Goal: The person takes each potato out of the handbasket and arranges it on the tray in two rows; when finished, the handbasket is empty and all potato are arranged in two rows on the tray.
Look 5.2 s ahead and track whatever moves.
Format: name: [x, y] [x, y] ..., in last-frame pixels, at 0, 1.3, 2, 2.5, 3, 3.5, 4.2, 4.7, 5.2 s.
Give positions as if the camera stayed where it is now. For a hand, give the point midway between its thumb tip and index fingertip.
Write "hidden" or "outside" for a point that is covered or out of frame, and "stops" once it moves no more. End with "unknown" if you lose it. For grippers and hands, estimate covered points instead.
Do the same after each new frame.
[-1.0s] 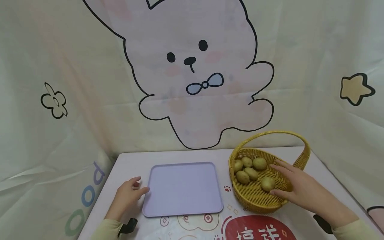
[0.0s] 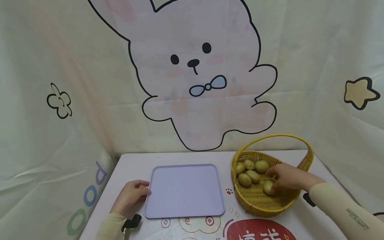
small yellow potato: [269, 187] [269, 188] [248, 190] [193, 185] [171, 178] [170, 179] [169, 180] [168, 179] [165, 178]
right hand: [272, 184] [271, 187] [251, 192] [195, 187] [172, 179] [170, 179] [171, 180] stops

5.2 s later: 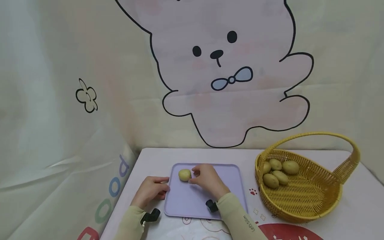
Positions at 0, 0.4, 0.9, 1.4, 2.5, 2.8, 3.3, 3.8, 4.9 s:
small yellow potato: [290, 167] [290, 167] [290, 167] [289, 168] [295, 169] [296, 171] [269, 189] [219, 182] [207, 175]
right hand: [193, 179] [227, 193] [296, 178] [297, 166] [299, 173] [300, 174] [271, 191] [222, 183] [209, 177]

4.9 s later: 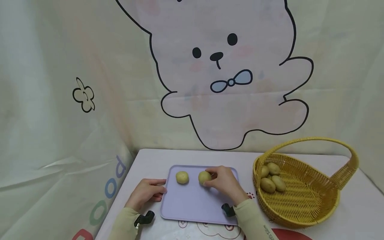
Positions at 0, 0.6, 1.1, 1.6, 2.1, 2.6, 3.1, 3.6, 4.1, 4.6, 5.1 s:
right hand: [207, 179] [205, 180] [205, 180] [207, 178] [214, 180] [273, 191] [287, 177] [284, 181] [282, 184] [286, 182] [285, 190]

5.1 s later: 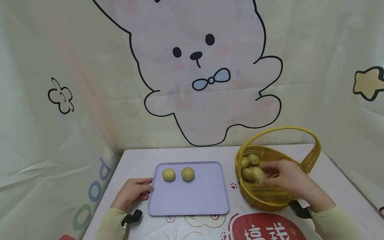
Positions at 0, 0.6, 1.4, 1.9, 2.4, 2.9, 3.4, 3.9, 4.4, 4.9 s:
small yellow potato: [259, 175] [218, 182] [207, 173] stops
right hand: [262, 178] [220, 184] [209, 175] [209, 173] [209, 173] [209, 173] [210, 172] [225, 182] [260, 159] [257, 158]

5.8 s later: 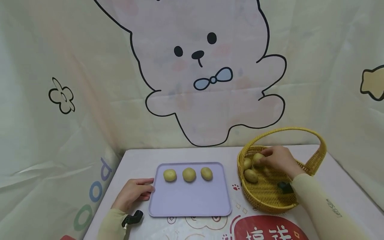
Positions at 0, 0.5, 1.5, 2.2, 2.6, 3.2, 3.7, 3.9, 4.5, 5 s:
small yellow potato: [259, 159] [261, 167] [187, 185] [169, 198] [166, 199] [166, 199] [165, 200] [163, 204] stops
right hand: [263, 158] [265, 167] [189, 186] [169, 199] [167, 200] [166, 200] [167, 201] [170, 200] [234, 187] [255, 166]

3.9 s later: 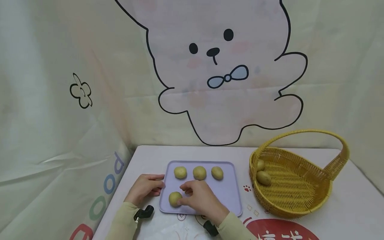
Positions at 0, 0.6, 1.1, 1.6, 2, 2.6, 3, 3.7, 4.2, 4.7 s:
small yellow potato: [260, 164] [260, 164] [260, 164] [259, 165] [259, 164] [260, 166] [267, 164] [264, 190] [222, 192] [201, 193]
right hand: [182, 198] [248, 188] [270, 168] [263, 163] [261, 164] [261, 169] [269, 164] [268, 190] [226, 191] [203, 193]

